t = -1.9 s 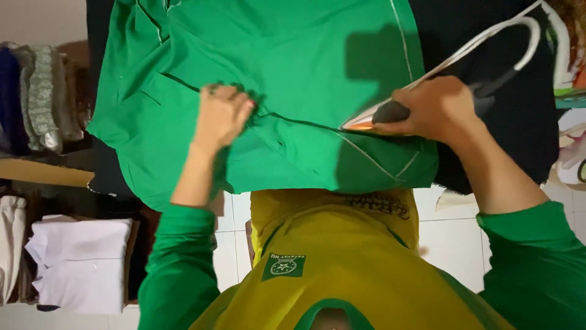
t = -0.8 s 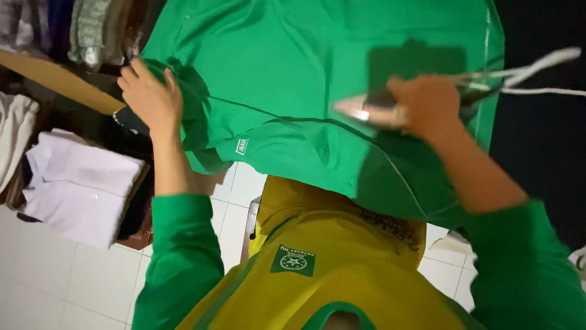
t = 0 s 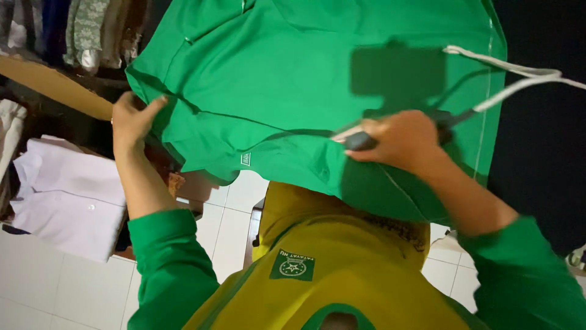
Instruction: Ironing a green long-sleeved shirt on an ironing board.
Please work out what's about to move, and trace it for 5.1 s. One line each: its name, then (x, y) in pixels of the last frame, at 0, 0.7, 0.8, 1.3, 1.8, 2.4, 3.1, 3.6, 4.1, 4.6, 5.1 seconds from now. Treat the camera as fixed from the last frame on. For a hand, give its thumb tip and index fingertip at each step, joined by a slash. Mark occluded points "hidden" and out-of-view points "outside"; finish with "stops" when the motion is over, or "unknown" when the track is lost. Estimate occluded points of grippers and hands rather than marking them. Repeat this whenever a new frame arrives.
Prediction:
grey corded clothes iron: (389, 136) (318, 115) (330, 109) (297, 102) (334, 51) (351, 75) (352, 107) (382, 121) (398, 56) (410, 130) (460, 70)
green long-sleeved shirt: (316, 96) (298, 88) (302, 90) (302, 85) (307, 89) (300, 96) (296, 95) (295, 95) (300, 91) (297, 95) (301, 97)
left hand: (164, 101)/(151, 96) (149, 79)/(133, 70) (152, 81)/(135, 71) (150, 77)/(133, 69) (154, 75)/(136, 67) (151, 85)/(133, 76) (146, 80)/(133, 69) (144, 87)/(129, 72) (148, 84)/(135, 77) (143, 91)/(129, 76) (146, 94)/(134, 81)
right hand: (349, 153)/(372, 134) (278, 134)/(301, 107) (289, 123)/(321, 99) (258, 115)/(288, 92) (293, 55)/(324, 34) (306, 79)/(341, 61) (312, 105)/(342, 91) (350, 126)/(378, 106) (357, 59)/(388, 42) (364, 136)/(392, 113) (426, 66)/(456, 41)

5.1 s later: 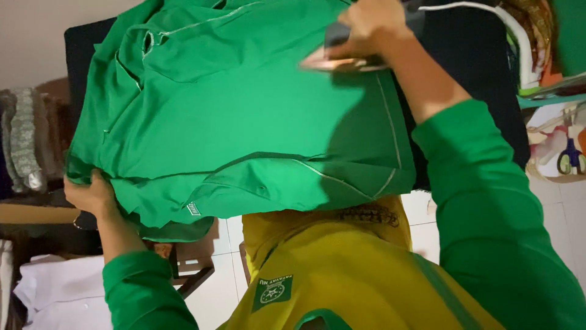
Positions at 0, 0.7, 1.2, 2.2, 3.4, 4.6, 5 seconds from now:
grey corded clothes iron: (362, 48) (364, 43) (362, 133) (300, 93) (246, 139) (168, 134) (142, 114)
green long-sleeved shirt: (245, 117) (245, 122) (243, 113) (241, 114) (253, 93) (249, 98) (239, 94)
left hand: (94, 173)/(78, 165) (91, 174)/(72, 166) (84, 173)/(67, 168) (92, 165)/(70, 160) (113, 125)/(77, 126) (92, 150)/(85, 151) (86, 150)/(83, 153)
right hand: (330, 56)/(348, 23) (332, 53)/(354, 25) (333, 153)/(353, 127) (268, 108)/(287, 81) (220, 169)/(234, 138) (138, 153)/(149, 121) (94, 131)/(114, 100)

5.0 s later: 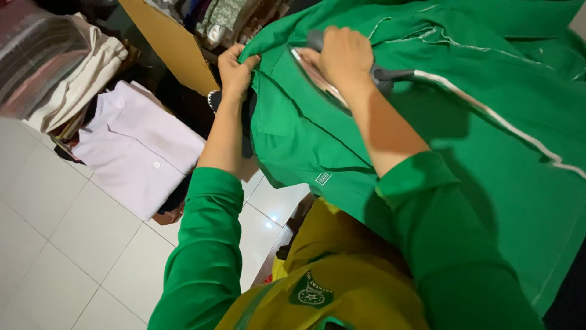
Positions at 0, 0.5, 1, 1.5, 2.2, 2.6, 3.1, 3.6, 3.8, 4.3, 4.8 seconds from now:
grey corded clothes iron: (337, 75) (334, 76) (323, 91) (325, 107) (373, 134) (404, 161) (464, 122) (503, 152) (513, 135) (530, 176) (498, 236)
green long-sleeved shirt: (407, 124) (408, 123) (407, 120) (404, 126) (417, 140) (417, 140) (413, 143) stops
left hand: (257, 56)/(254, 57) (257, 55)/(254, 56) (253, 54)/(252, 54) (254, 54)/(252, 55) (254, 52)/(253, 50) (259, 54)/(257, 53) (293, 40)/(277, 22) (399, 137)/(412, 108) (400, 134)/(414, 107) (401, 142)/(409, 111) (406, 145)/(415, 116)
right hand: (295, 57)/(329, 48) (291, 65)/(326, 55) (288, 85)/(317, 71) (284, 110)/(311, 92) (338, 127)/(373, 113) (370, 147)/(401, 138) (426, 113)/(463, 108) (471, 135)/(508, 134) (478, 126)/(514, 121) (483, 159)/(526, 165) (454, 222)/(490, 218)

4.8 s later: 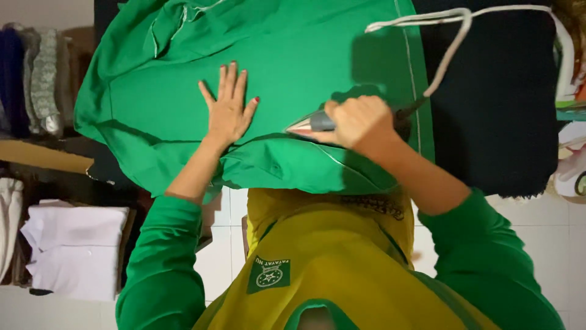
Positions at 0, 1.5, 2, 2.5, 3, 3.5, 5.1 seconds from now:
grey corded clothes iron: (346, 125) (357, 46) (379, 104) (385, 84) (420, 155) (439, 118) (533, 33)
green long-sleeved shirt: (266, 93) (266, 93) (266, 93) (273, 115) (276, 130) (287, 116) (285, 87)
left hand: (255, 100)/(243, 72) (270, 80)/(271, 57) (282, 97)/(282, 70) (337, 199)/(349, 179) (346, 228)/(352, 222) (290, 145)/(286, 142) (105, 53)/(68, 27)
right hand: (307, 139)/(335, 114) (319, 63)/(339, 30) (342, 113)/(371, 86) (358, 103)/(382, 73) (391, 167)/(406, 133) (406, 108)/(447, 91) unknown

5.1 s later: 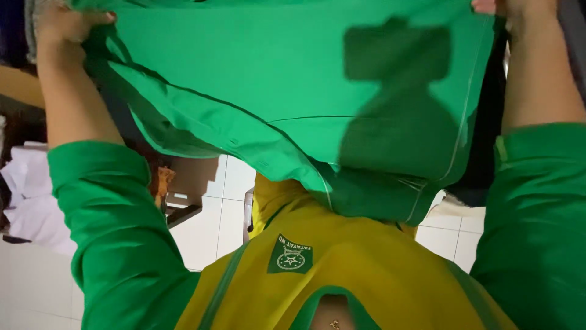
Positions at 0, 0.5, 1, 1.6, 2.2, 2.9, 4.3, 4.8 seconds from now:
grey corded clothes iron: (540, 64) (540, 64) (540, 64) (529, 46) (438, 4) (434, 110) (359, 72) (366, 79)
green long-sleeved shirt: (293, 82) (295, 76) (299, 66) stops

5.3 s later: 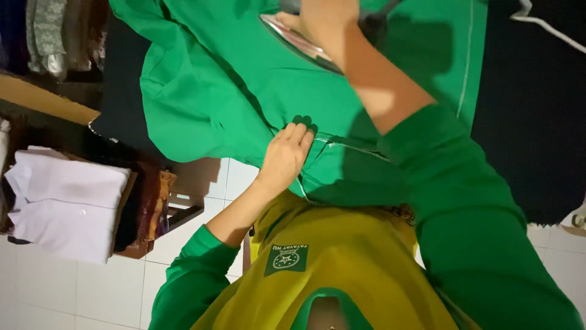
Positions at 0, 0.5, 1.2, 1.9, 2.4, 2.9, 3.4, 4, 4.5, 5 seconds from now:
grey corded clothes iron: (319, 35) (410, 83) (306, 67) (422, 64) (386, 75) (346, 59) (307, 45) (306, 79) (313, 83) (363, 60)
left hand: (306, 148)/(309, 139) (304, 146)/(305, 139) (298, 157)/(291, 137) (322, 147)/(327, 123) (328, 141)/(330, 136) (302, 133)/(300, 127) (295, 139)/(293, 137) (293, 150)/(304, 127) (294, 150)/(310, 126) (305, 153)/(319, 126)
right hand: (271, 43)/(312, 25) (374, 73)/(417, 61) (266, 61)/(297, 38) (392, 53)/(430, 34) (347, 78)/(389, 59) unknown

